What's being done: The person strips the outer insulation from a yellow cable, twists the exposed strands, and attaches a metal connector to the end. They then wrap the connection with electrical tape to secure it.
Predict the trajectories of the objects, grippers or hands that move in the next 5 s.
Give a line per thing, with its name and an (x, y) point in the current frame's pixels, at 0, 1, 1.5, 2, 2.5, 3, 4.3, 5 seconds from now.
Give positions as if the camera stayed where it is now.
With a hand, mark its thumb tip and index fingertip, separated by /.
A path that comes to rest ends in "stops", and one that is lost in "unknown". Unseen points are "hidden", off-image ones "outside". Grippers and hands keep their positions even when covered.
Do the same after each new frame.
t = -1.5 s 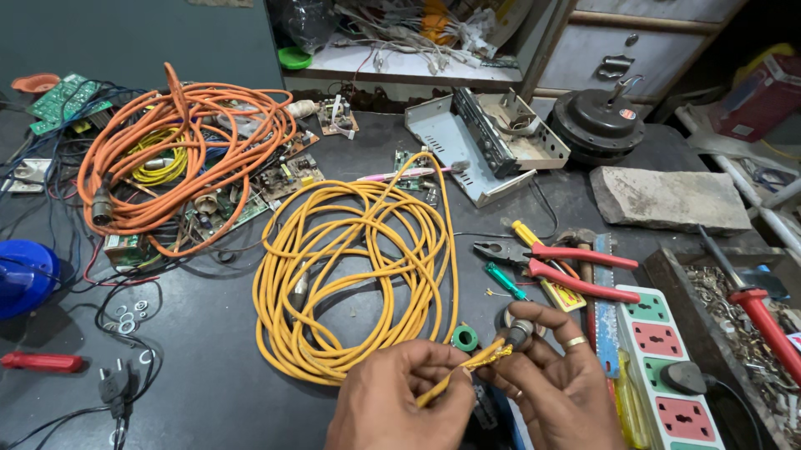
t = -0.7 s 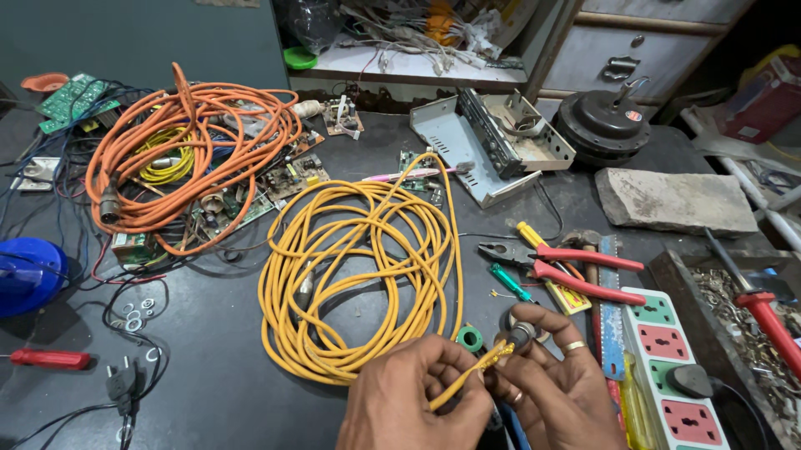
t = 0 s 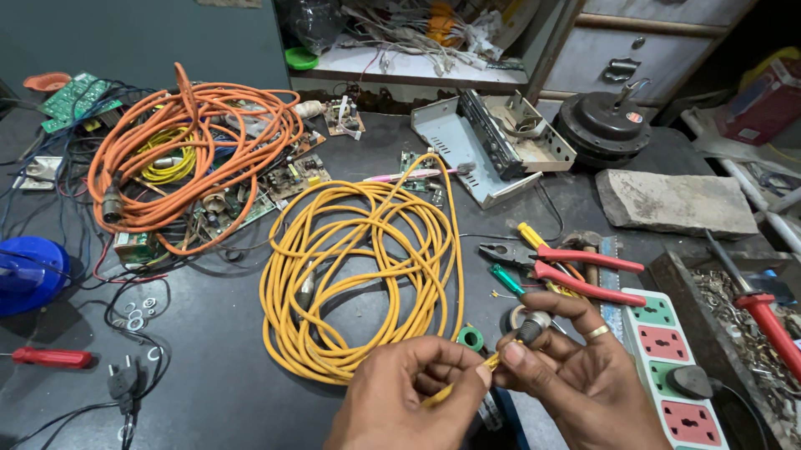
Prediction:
left hand: (481, 373)/(477, 370) (471, 375)/(477, 381) (485, 373)/(481, 361) (483, 366)/(473, 358) (486, 383)/(471, 369) (499, 368)/(487, 367) (480, 361)/(473, 347) (467, 375)/(460, 358)
right hand: (518, 355)/(527, 302) (507, 375)/(522, 307) (515, 378)/(529, 309) (525, 367)/(523, 302) (514, 374)/(518, 315) (528, 364)/(531, 315) (506, 374)/(524, 325) (486, 390)/(505, 340)

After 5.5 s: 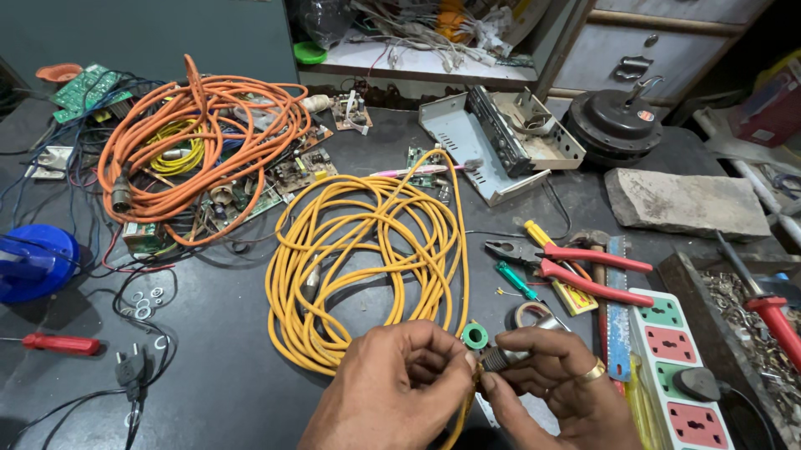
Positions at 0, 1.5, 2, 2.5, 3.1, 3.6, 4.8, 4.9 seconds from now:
left hand: (469, 362)/(462, 367) (474, 381)/(467, 334) (477, 371)/(480, 331) (475, 371)/(465, 363) (471, 367)/(464, 358) (467, 359)/(469, 354) (498, 381)/(488, 375) (499, 374)/(493, 360)
right hand: (496, 390)/(511, 340) (501, 375)/(508, 330) (498, 379)/(501, 353) (510, 371)/(511, 361) (506, 369)/(505, 353) (514, 382)/(506, 357) (512, 388)/(511, 367) (518, 380)/(516, 363)

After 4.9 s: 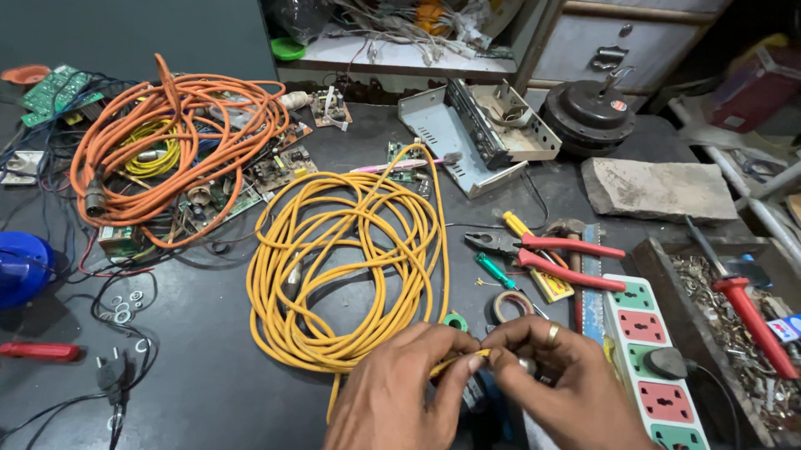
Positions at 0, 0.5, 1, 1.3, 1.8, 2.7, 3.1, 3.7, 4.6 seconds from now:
left hand: (475, 363)/(469, 350) (464, 354)/(457, 347) (470, 367)/(463, 354) (455, 362)/(450, 350) (454, 358)/(448, 345) (440, 371)/(444, 351) (439, 361)/(433, 353) (455, 364)/(451, 342) (456, 371)/(457, 353)
right hand: (498, 368)/(495, 352) (501, 365)/(495, 349) (489, 365)/(495, 349) (488, 370)/(482, 339) (481, 364)/(478, 341) (479, 373)/(469, 356) (474, 372)/(465, 353) (490, 360)/(474, 344) (487, 378)/(478, 349)

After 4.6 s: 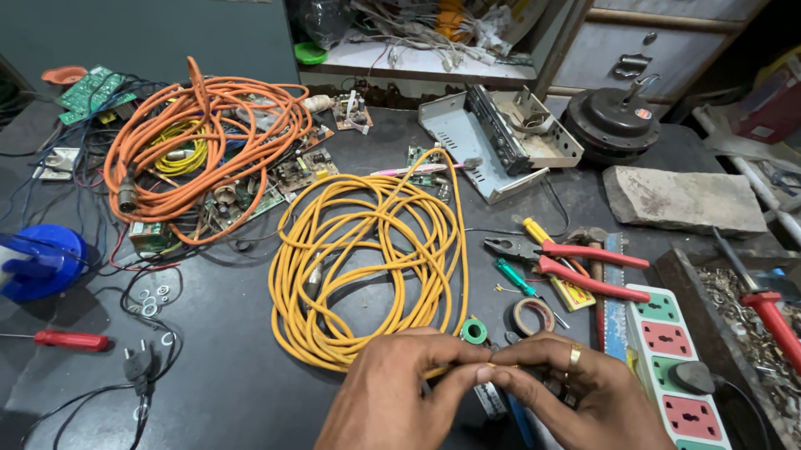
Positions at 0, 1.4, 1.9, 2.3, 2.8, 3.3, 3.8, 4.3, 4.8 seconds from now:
left hand: (477, 378)/(477, 361) (473, 371)/(468, 365) (474, 373)/(469, 364) (489, 379)/(491, 352) (494, 369)/(490, 356) (481, 355)/(478, 347) (476, 376)/(473, 368) (482, 373)/(476, 362) (489, 382)/(485, 370)
right hand: (505, 387)/(497, 357) (500, 394)/(492, 364) (503, 384)/(497, 362) (529, 359)/(519, 342) (532, 359)/(533, 314) (519, 382)/(513, 350) (500, 390)/(503, 367) (509, 378)/(499, 361) (501, 382)/(499, 372)

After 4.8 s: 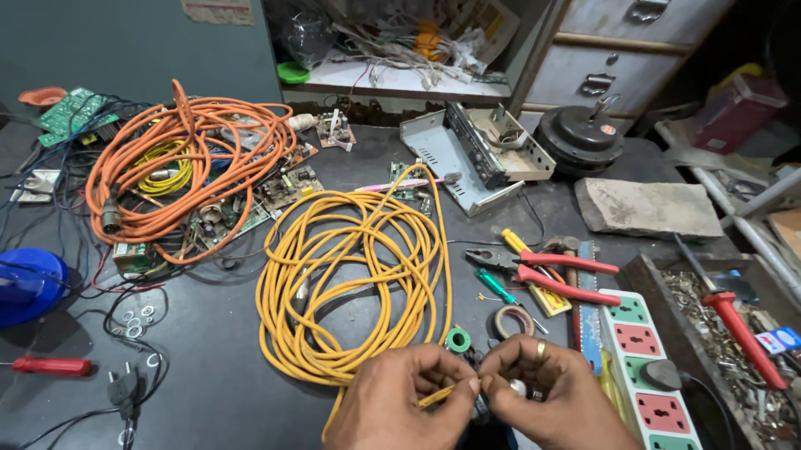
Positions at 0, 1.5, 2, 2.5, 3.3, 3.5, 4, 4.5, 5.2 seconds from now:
yellow cable with metal connector: (354, 285) (358, 287) (363, 287) (363, 282) (379, 288) (414, 293) (397, 286) (361, 278) (360, 274)
left hand: (473, 386)/(470, 375) (462, 395)/(460, 375) (427, 362)/(428, 350) (427, 352)/(419, 348) (478, 391)/(474, 380) (525, 398)/(512, 389) (472, 400)/(472, 378) (445, 378)/(441, 364) (430, 359)/(434, 353)
right hand: (486, 386)/(483, 377) (480, 402)/(476, 388) (516, 344)/(520, 334) (577, 343)/(584, 338) (524, 398)/(515, 372) (547, 414)/(544, 385) (519, 404)/(511, 376) (474, 395)/(457, 366) (473, 375)/(461, 355)

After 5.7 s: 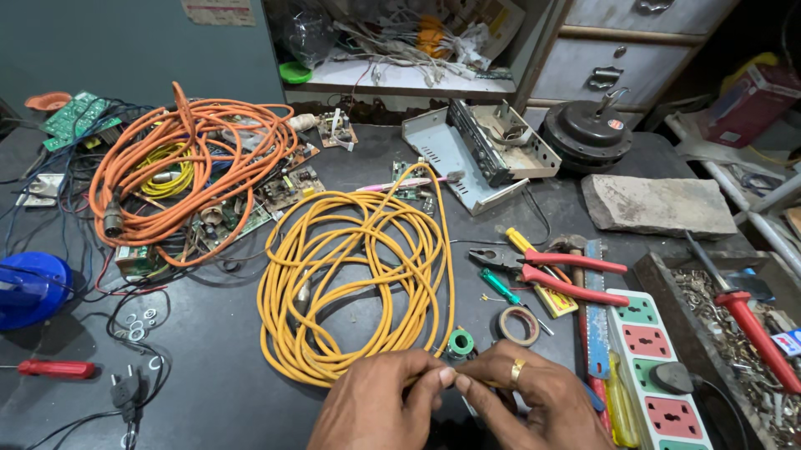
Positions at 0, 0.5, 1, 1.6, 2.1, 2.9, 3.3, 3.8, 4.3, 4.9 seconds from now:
yellow cable with metal connector: (357, 284) (358, 284) (357, 286) (361, 283) (446, 268) (318, 268) (356, 271) stops
roll of black electrical tape: (517, 326) (517, 326) (517, 326) (517, 326) (517, 326) (517, 326) (517, 326) (523, 307) (458, 367) (455, 324)
left hand: (441, 377)/(439, 376) (439, 368)/(435, 356) (433, 356)/(434, 344) (451, 376)/(453, 359) (574, 382)/(570, 364) (389, 332)/(383, 322) (419, 337)/(412, 324) (419, 346)/(410, 335) (431, 333)/(422, 330) (446, 350)/(444, 332)
right hand: (469, 389)/(457, 375) (485, 383)/(469, 354) (481, 382)/(472, 352) (491, 388)/(481, 366) (597, 358)/(589, 346) (590, 288)/(587, 275) (584, 324)/(590, 313) (514, 328)/(519, 311) (465, 374)/(463, 379) (467, 368)/(457, 357)

